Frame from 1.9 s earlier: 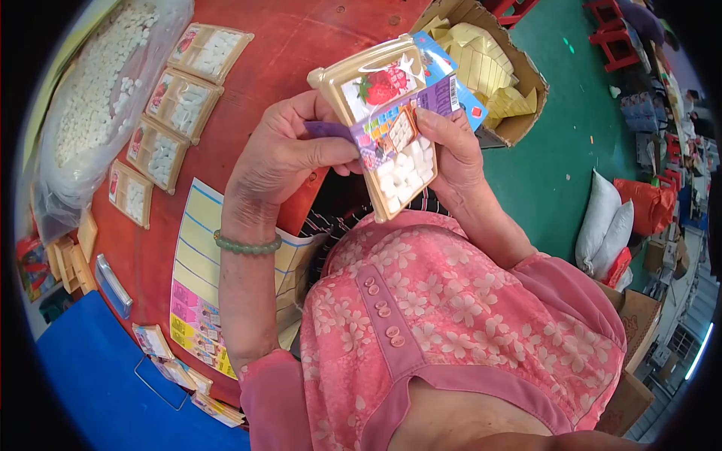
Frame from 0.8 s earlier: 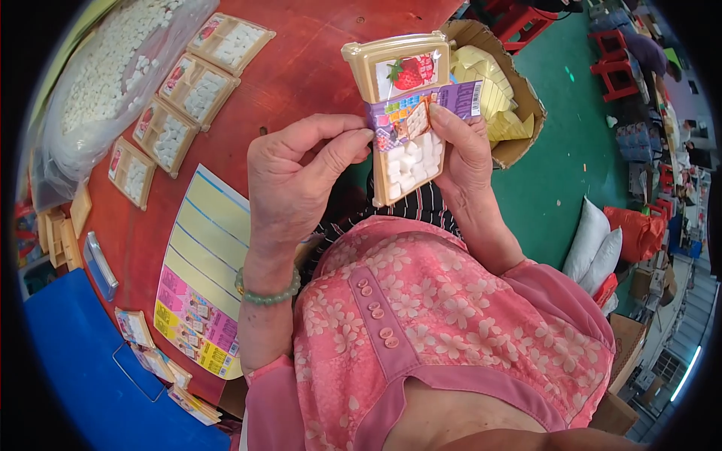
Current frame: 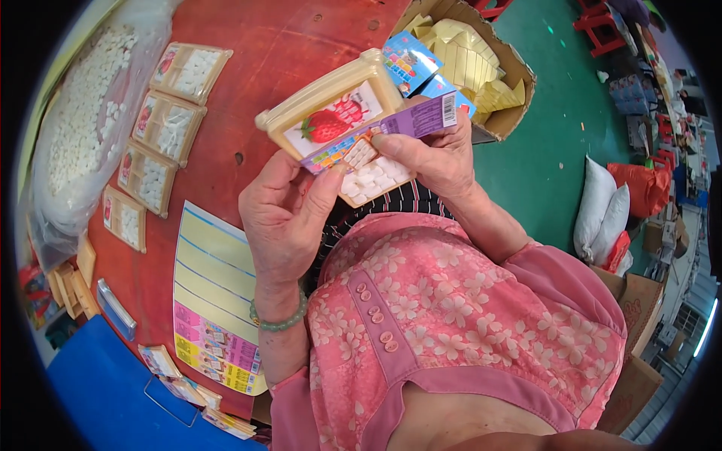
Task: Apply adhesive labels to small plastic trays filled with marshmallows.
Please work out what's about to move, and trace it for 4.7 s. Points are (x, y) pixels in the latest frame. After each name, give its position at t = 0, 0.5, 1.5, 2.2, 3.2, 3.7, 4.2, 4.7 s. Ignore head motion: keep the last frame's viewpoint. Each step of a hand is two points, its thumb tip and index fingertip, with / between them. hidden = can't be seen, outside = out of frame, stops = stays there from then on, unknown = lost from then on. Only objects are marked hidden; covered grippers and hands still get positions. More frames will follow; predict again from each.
plastic marshmallow tray with strawberry picture: (342, 138) (349, 133) (318, 141) (291, 145) (307, 149) (357, 195) (397, 213) (405, 214)
purple adhesive label: (355, 147) (356, 143) (326, 146) (296, 148) (315, 158) (357, 184) (377, 204) (395, 208)
left hand: (338, 167)/(335, 146) (336, 158)/(334, 132) (317, 159)/(299, 124) (285, 154)/(267, 126) (319, 163)/(292, 132) (355, 204)/(339, 190) (395, 232)/(395, 220) (405, 230)/(403, 214)
right hand: (381, 146)/(379, 126) (382, 149)/(378, 124) (349, 150)/(354, 111) (354, 153)/(365, 87) (350, 145)/(337, 127) (369, 190)/(352, 161) (405, 210)/(388, 181) (421, 217)/(403, 195)

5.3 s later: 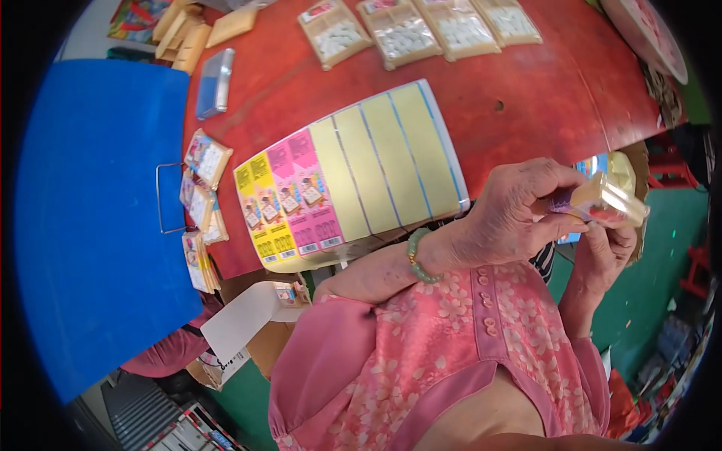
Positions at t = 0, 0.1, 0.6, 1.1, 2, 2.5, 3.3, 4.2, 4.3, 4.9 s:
plastic marshmallow tray with strawberry picture: (596, 203) (589, 182) (219, 124) (203, 134) stops
purple adhesive label: (567, 203) (559, 190) (219, 120) hidden hidden hidden hidden hidden hidden hidden
yellow label backing sheet: (352, 171) (352, 171) (352, 171) (365, 169) (464, 172) (468, 170) (451, 163) stops
pink adhesive label: (314, 189) (314, 189) (314, 189) (314, 189) (314, 189) (314, 189) (314, 189) (314, 189) (314, 189) (431, 139)
left hand: (578, 230)/(586, 185) (572, 221)/(572, 174) (210, 124)/(205, 117) (252, 130)/(232, 112) (445, 145)/(417, 102) (439, 195)/(445, 154) unknown
right hand: (590, 231)/(599, 209) (587, 213)/(597, 183) (490, 170)/(477, 140) (449, 211)/(448, 164) (468, 198)/(481, 143) (485, 167)/(503, 115) (455, 219)/(442, 187) (450, 213)/(443, 193) (451, 213)/(444, 193) (449, 201)/(441, 189)

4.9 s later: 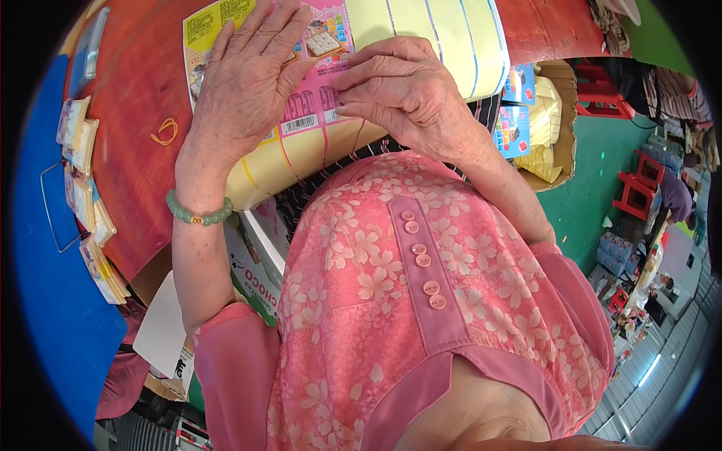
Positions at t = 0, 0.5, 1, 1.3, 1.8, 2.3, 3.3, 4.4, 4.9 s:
yellow label backing sheet: (347, 62) (349, 43) (342, 63) (269, 77) (283, 101) stops
pink adhesive label: (325, 45) (325, 22) outside outside (517, 36) (429, 35) outside outside outside
plastic marshmallow tray with strawberry picture: hidden outside outside outside outside outside outside (518, 14) (524, 19)
left hand: (306, 59)/(307, 12) (297, 58)/(288, 1) (286, 76)/(283, 18) (196, 117)/(192, 68) outside/(370, 21) outside outside outside outside
right hand: (356, 113)/(344, 100) (378, 46)/(373, 51) (599, 12)/outside (638, 32)/(619, 6) (668, 67)/(628, 14) (587, 63)/(533, 22) outside outside outside

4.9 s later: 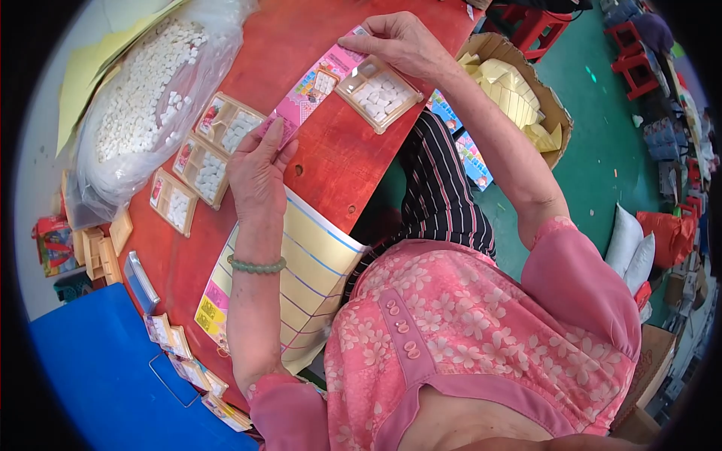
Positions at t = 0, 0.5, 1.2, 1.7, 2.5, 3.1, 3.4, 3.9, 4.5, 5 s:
pink adhesive label: (316, 86) (349, 70) (351, 73) (349, 75) (350, 75) (354, 73) (355, 72) (356, 73) (360, 72) (372, 84)
left hand: (275, 123)/(273, 120) (314, 94)/(310, 95) (315, 94)/(312, 96) (317, 95)/(313, 98) (331, 86)/(320, 100) (334, 95)/(320, 104) (331, 94)/(317, 105) (336, 88)/(321, 106) (337, 83)/(318, 103) (358, 95)/(319, 104)
right hand: (345, 45)/(353, 45) (372, 43)/(381, 45) (373, 51)/(384, 54) (375, 51)/(381, 53) (377, 54)/(387, 49) (376, 54)/(385, 46) (378, 54)/(387, 45) (377, 52)/(390, 48) (375, 53)/(388, 46) (396, 68)/(408, 62)

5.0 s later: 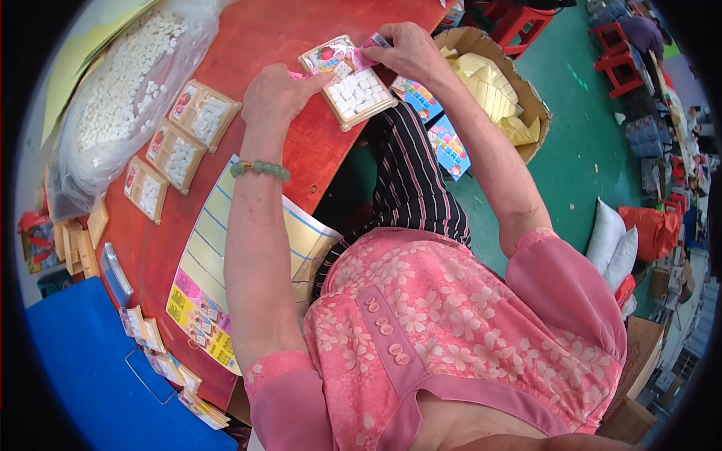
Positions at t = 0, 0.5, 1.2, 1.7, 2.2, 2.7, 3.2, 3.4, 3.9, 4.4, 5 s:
pink adhesive label: (341, 69) (372, 87) (374, 98) (375, 98) (373, 97) (375, 95) (382, 91) (402, 93) (399, 117) (408, 115) (410, 106)
plastic marshmallow tray with strawberry picture: (347, 82) (372, 102) (374, 111) (375, 111) (385, 112) (385, 113) (393, 109) (412, 109) (402, 122) (407, 123) (408, 112)
left hand: (326, 80)/(289, 90) (353, 94)/(320, 83) (359, 98)/(333, 84) (358, 93)/(333, 81) (354, 96)/(328, 87) (353, 94)/(329, 84) (349, 88)/(337, 86) (368, 86)/(370, 76) (368, 117)/(383, 87) (377, 115)/(349, 77) (379, 104)/(370, 94)
right hand: (365, 52)/(377, 47) (404, 88)/(403, 95) (402, 107)/(380, 97) (421, 103)/(392, 95) (398, 103)/(382, 97) (398, 98)/(388, 97) (412, 96)/(400, 91) (424, 93)/(405, 87) (434, 121)/(414, 96) (438, 120)/(418, 94) (436, 113)/(421, 89)

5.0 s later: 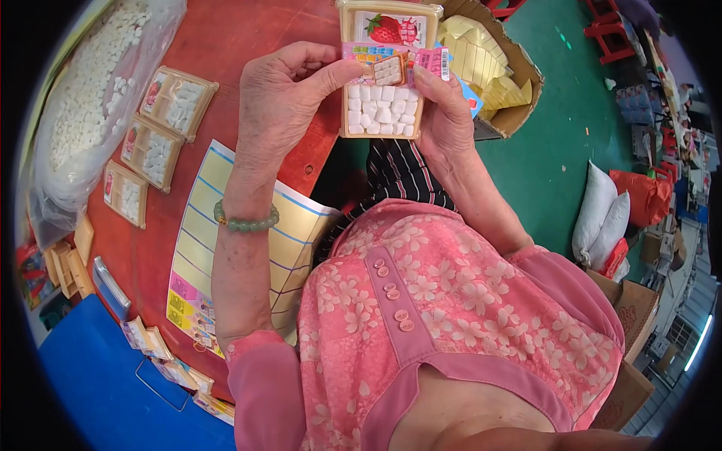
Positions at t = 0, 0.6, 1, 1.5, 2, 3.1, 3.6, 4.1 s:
pink adhesive label: (387, 65) (375, 63) (369, 69) (375, 72) (369, 71) (357, 64) (380, 79) (425, 115)
plastic marshmallow tray with strawberry picture: (385, 72) (374, 73) (366, 78) (372, 81) (365, 78) (356, 67) (378, 68) (439, 137)
left hand: (353, 66)/(342, 57) (354, 59)/(357, 59) (351, 67)/(353, 59) (354, 66)/(359, 66) (350, 70)/(346, 47) (350, 64)/(343, 41) (368, 84)/(367, 55) (400, 141)/(437, 117)
right hand: (416, 72)/(399, 47) (401, 67)/(387, 49) (395, 71)/(385, 55) (401, 74)/(389, 56) (392, 74)/(381, 56) (388, 65)/(388, 50) (399, 91)/(393, 68) (448, 156)/(439, 120)

